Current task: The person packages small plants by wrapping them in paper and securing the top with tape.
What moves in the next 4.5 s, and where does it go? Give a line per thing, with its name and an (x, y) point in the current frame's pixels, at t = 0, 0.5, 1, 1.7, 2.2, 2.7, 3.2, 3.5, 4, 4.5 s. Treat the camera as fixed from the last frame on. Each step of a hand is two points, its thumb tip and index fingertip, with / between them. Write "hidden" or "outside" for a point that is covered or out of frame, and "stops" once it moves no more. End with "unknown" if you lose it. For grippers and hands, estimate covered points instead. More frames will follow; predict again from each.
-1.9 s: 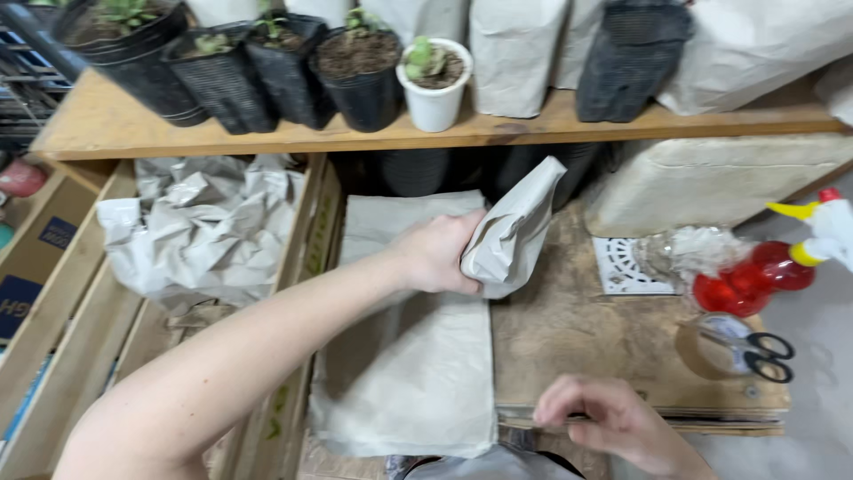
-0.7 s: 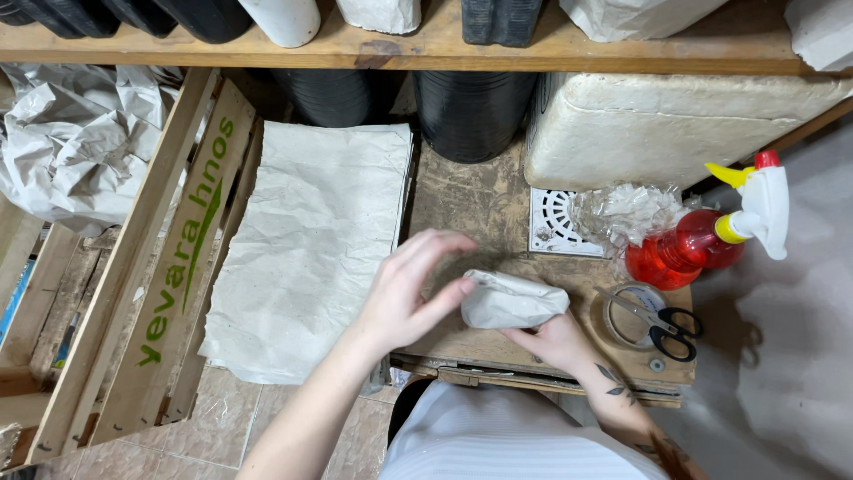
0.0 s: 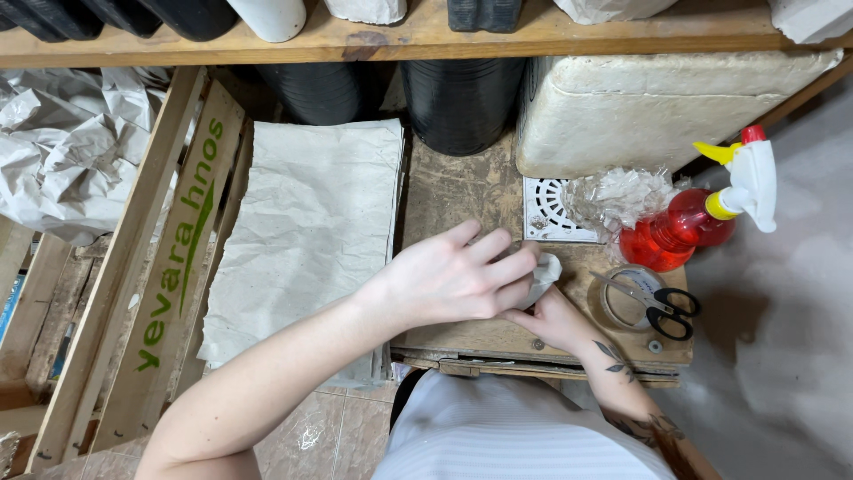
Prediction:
sheet of off-white wrapping paper: (540, 277) (539, 282) (534, 287) (537, 264) (526, 266) (522, 264) (510, 286) (515, 276) (526, 280) (510, 299)
left hand: (530, 322)/(515, 273) (513, 281)/(528, 263) (510, 278)/(518, 273) (517, 298)/(528, 296) (510, 304)/(504, 291) (519, 302)/(508, 269) (496, 282)/(506, 274) (501, 288)/(493, 285) (506, 283)/(511, 265) (512, 289)/(505, 290)
right hand: (494, 311)/(506, 269) (498, 314)/(504, 279) (496, 309)/(508, 277) (500, 302)/(504, 285) (499, 302)/(504, 288) (502, 315)/(504, 293) (521, 276)/(516, 247) (526, 273)/(516, 249) (525, 270)/(519, 258) (532, 271)/(524, 254)

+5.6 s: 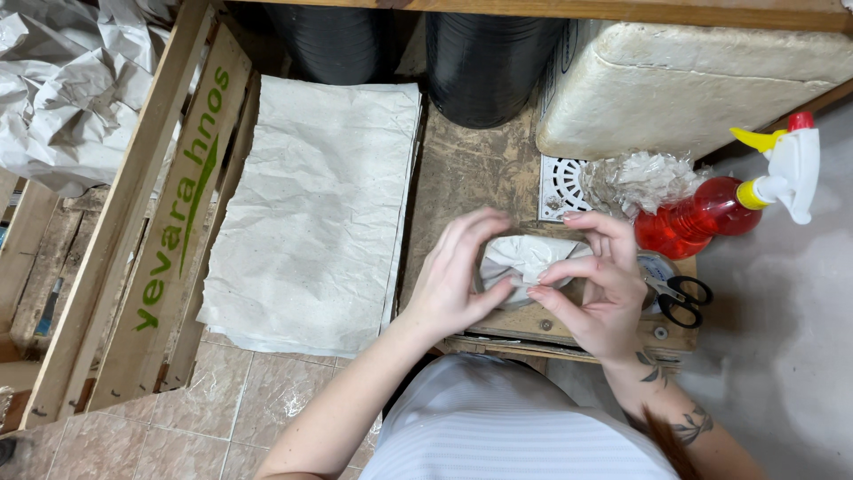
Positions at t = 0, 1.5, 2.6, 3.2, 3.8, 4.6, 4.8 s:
piece of clear tape: (525, 283) (529, 274) (501, 257) (471, 245) (596, 304) (643, 178) (658, 174)
left hand: (513, 276)/(513, 222) (525, 281)/(521, 276) (498, 254)/(497, 260) (453, 242)/(454, 246) (604, 314)/(606, 313) (637, 157)/(632, 167) (640, 169)/(654, 173)
right hand: (531, 285)/(547, 280) (542, 252)/(544, 251) (549, 244)/(563, 240) (574, 233)/(584, 231) (615, 300)/(607, 285) (670, 408)/(671, 403) (648, 420)/(648, 418)

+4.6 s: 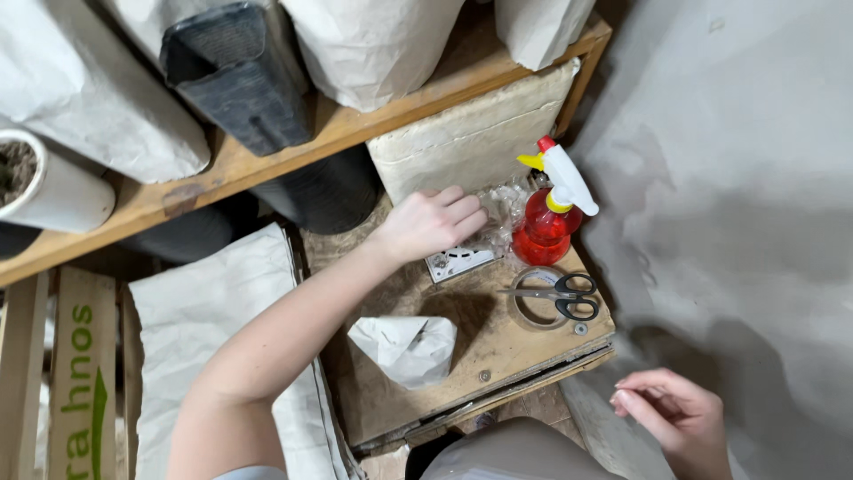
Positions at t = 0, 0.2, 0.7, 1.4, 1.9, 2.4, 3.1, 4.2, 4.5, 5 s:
sheet of off-white wrapping paper: (407, 348) (407, 348) (407, 348) (407, 348) (396, 369) (418, 365) (435, 351) (498, 335) (478, 316) (336, 412)
piece of clear tape: (488, 217) (507, 200) hidden hidden hidden hidden hidden hidden hidden hidden
left hand: (471, 207)/(470, 217) (489, 205)/(500, 204) (494, 246)/(508, 220) (392, 321)/(415, 278) (386, 347)/(381, 332) (363, 341)/(368, 342) (340, 341)/(359, 336) (369, 257)/(371, 271) (291, 267)/(312, 299) (156, 421)/(159, 396)
right hand: (620, 398)/(618, 392) (612, 416)/(612, 413) (597, 405)/(594, 404) (554, 371)/(551, 352) (427, 354)/(394, 309) (432, 311)/(407, 293) (484, 344)/(449, 272) (590, 332)/(595, 302) (616, 296)/(625, 262) unknown

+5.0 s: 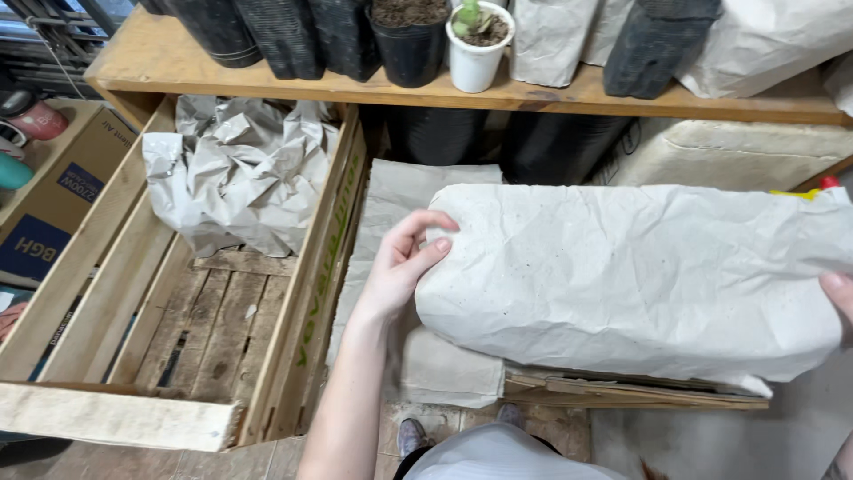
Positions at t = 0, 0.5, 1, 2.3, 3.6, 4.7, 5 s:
sheet of off-white wrapping paper: (633, 280) (533, 315) (435, 255) (426, 269) stops
left hand: (450, 239)/(452, 225) (365, 332)/(363, 308) (374, 385)/(369, 367) (400, 382)/(394, 369) (404, 388)/(396, 377) (423, 416)/(391, 439) (475, 419)/(449, 435)

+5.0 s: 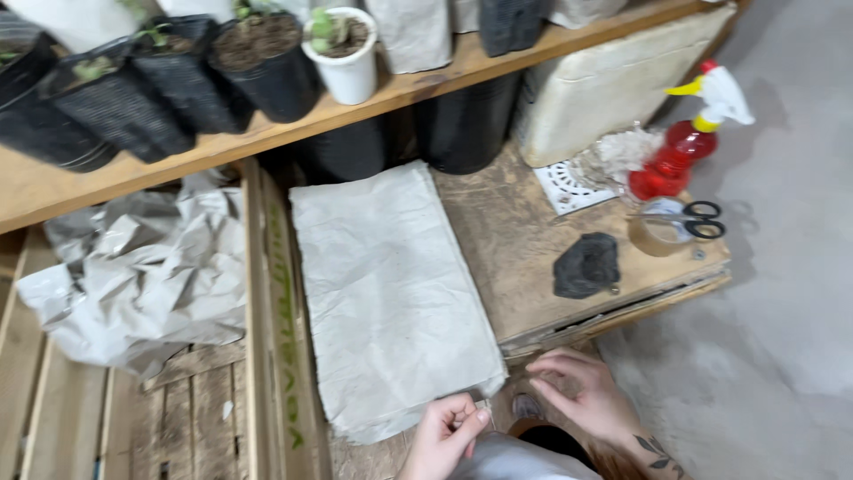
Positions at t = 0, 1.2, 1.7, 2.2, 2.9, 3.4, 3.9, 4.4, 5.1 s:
small black square plastic pot: (586, 265) (476, 293) (223, 426) (19, 351) outside outside outside outside outside
left hand: (488, 409)/(471, 436) (489, 343)/(432, 309) outside outside outside outside outside outside outside
right hand: (534, 381)/(528, 374) (477, 326)/(475, 272) outside/(242, 401) (90, 415)/(88, 306) outside outside outside outside outside

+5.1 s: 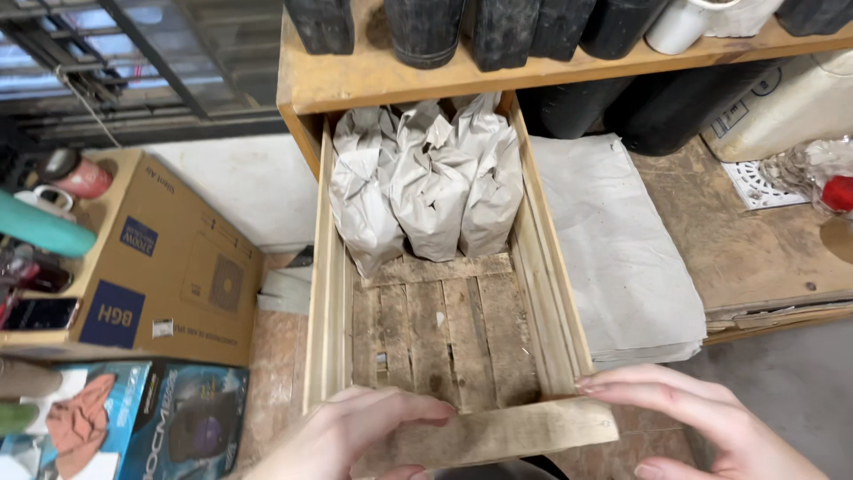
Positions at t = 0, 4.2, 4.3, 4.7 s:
paper-wrapped plant package: (490, 191) (738, 234) (735, 236) (765, 231)
left hand: (432, 471)/(448, 415) (756, 275)/(725, 245) (749, 277)/(722, 246) (788, 276)/(725, 213)
right hand: (632, 466)/(589, 393) outside outside outside

